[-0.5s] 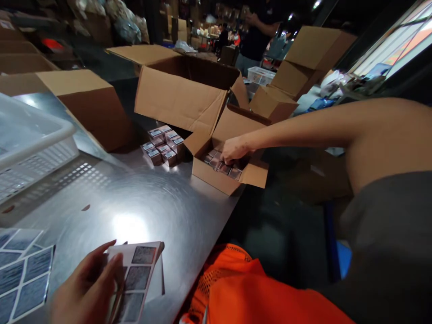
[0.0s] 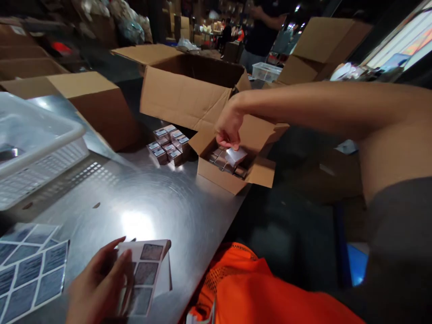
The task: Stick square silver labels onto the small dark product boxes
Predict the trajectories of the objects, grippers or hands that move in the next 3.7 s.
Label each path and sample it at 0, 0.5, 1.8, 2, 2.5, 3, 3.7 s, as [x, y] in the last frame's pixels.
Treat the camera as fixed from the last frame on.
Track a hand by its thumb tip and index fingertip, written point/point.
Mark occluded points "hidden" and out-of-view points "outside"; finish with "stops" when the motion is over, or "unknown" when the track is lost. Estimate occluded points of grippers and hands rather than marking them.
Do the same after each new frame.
white backing sheet with square silver labels: hidden [130, 262] [102, 314] [114, 317] stops
small dark product box: [227, 147] [125, 203] [122, 222] [116, 247] [99, 258] [115, 248] [114, 248]
square silver label: [236, 156] [118, 189] [109, 177] [87, 205] [101, 190] [110, 253] [117, 250]
right hand: [210, 137]/[221, 136] [128, 197]/[115, 197] [119, 220]/[118, 174] [115, 239]/[106, 197] [111, 208]/[126, 184] [112, 243]/[115, 206] [108, 248]/[120, 210]

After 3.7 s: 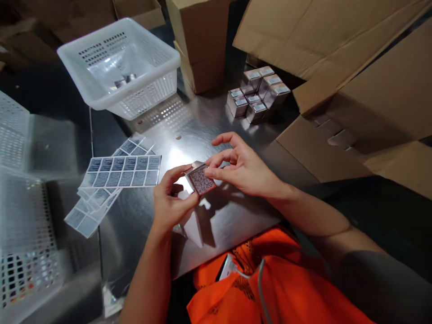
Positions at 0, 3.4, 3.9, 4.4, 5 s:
white backing sheet with square silver labels: [191, 223] [196, 209] [194, 198] [188, 193] [192, 211]
small dark product box: [200, 178] [377, 150] hidden hidden hidden
left hand: [199, 188]/[190, 168] [188, 187]/[191, 180] [179, 174]/[174, 168] [173, 172]/[171, 167] [185, 177]/[178, 179]
right hand: [204, 176]/[212, 147] [383, 113]/[383, 132] [240, 181]/[235, 151] [192, 182]/[190, 173] [206, 193]/[202, 183]

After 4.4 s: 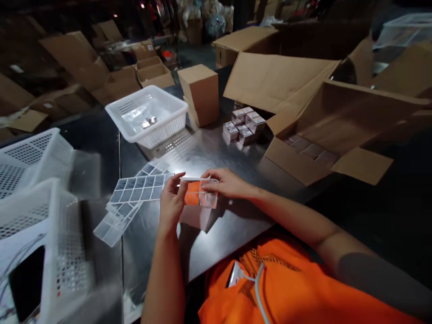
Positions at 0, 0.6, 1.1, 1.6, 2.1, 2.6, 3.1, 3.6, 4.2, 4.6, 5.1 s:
white backing sheet with square silver labels: [198, 198] [203, 212] [204, 208] [208, 216] [210, 214] [208, 217] [196, 222] [197, 218] [202, 207] stops
small dark product box: hidden hidden hidden hidden hidden hidden [241, 116] [211, 129] [201, 171] [200, 178] [196, 185]
square silver label: hidden hidden hidden hidden hidden [200, 188] [237, 82] [227, 88] [216, 144] [207, 159] [211, 165]
left hand: [189, 179]/[185, 178] [197, 182]/[190, 187] [201, 183]/[192, 187] [205, 185]/[199, 191] [203, 182]/[200, 187] [199, 183]/[194, 186] [181, 188]/[184, 191] [183, 187]/[189, 191] [204, 185]/[184, 170] [208, 188]/[189, 172] [205, 189]/[189, 177]
right hand: [201, 189]/[199, 183] [213, 195]/[209, 190] [220, 192]/[213, 190] [206, 194]/[200, 182] [200, 190]/[196, 185] [200, 193]/[199, 191] [242, 116]/[233, 96] [213, 136]/[222, 93] [201, 178]/[215, 151] [197, 190]/[208, 168] [218, 168]/[219, 165]

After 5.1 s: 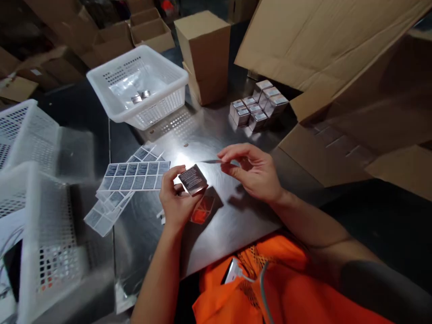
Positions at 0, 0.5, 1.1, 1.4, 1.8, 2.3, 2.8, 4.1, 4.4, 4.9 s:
white backing sheet with square silver labels: [198, 209] [198, 209] [198, 209] [198, 209] [198, 209] [198, 209] [198, 209] [194, 204] [190, 205] [187, 207]
small dark product box: [193, 180] [207, 182] [208, 183] [208, 183] [208, 183] [208, 183] [208, 184] [175, 173] [173, 171] [164, 170]
square silver label: [211, 161] [210, 182] [209, 185] [209, 184] [209, 184] [209, 185] [209, 185] [171, 173] hidden hidden
left hand: [204, 185]/[185, 170] [209, 186]/[196, 171] [207, 187]/[201, 172] [207, 187]/[201, 172] [207, 187]/[200, 172] [208, 187]/[200, 172] [205, 188]/[201, 172] [187, 175]/[163, 168] [185, 175]/[159, 168] [176, 171]/[154, 170]
right hand: [220, 168]/[223, 162] [215, 177]/[217, 153] [212, 181]/[219, 153] [212, 180]/[219, 153] [212, 180]/[220, 154] [213, 180]/[219, 154] [212, 181]/[219, 154] [198, 194]/[193, 189] [200, 195]/[195, 194] [202, 201]/[198, 204]

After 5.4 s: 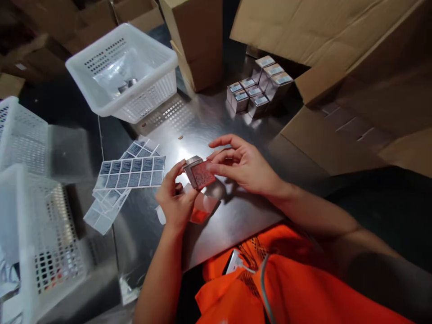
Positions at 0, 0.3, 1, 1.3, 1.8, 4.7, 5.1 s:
white backing sheet with square silver labels: [198, 208] [198, 208] [198, 208] [198, 208] [198, 208] [194, 204] [189, 196]
small dark product box: [198, 173] [201, 174] [201, 174] [201, 174] [229, 194] hidden hidden
square silver label: [203, 175] [202, 176] [202, 175] [202, 176] [230, 200] hidden hidden
right hand: [207, 169]/[211, 149] [204, 171]/[214, 146] [204, 170]/[216, 147] [204, 171]/[216, 147] [235, 212]/[218, 168] unknown

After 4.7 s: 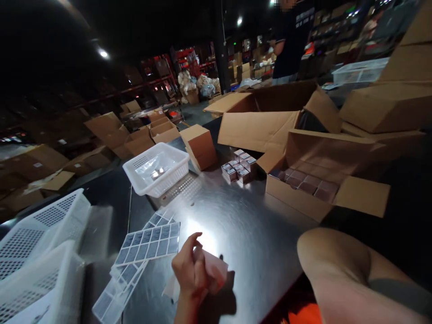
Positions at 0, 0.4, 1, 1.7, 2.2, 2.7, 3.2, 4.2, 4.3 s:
white backing sheet with square silver labels: [206, 273] [200, 263] [200, 280] [211, 300] [219, 303] [197, 302] [206, 301] stops
small dark product box: hidden hidden hidden hidden hidden [243, 161] [207, 199] [215, 231] [215, 230]
square silver label: hidden hidden hidden hidden hidden [232, 141] [228, 163] [216, 231] [216, 231]
left hand: [198, 251]/[200, 235] [185, 234]/[183, 233] [196, 236]/[188, 227] [204, 232]/[206, 243] [202, 234]/[198, 246] [181, 232]/[183, 244] [202, 231]/[196, 223] [215, 242]/[207, 225] [215, 242]/[207, 225]

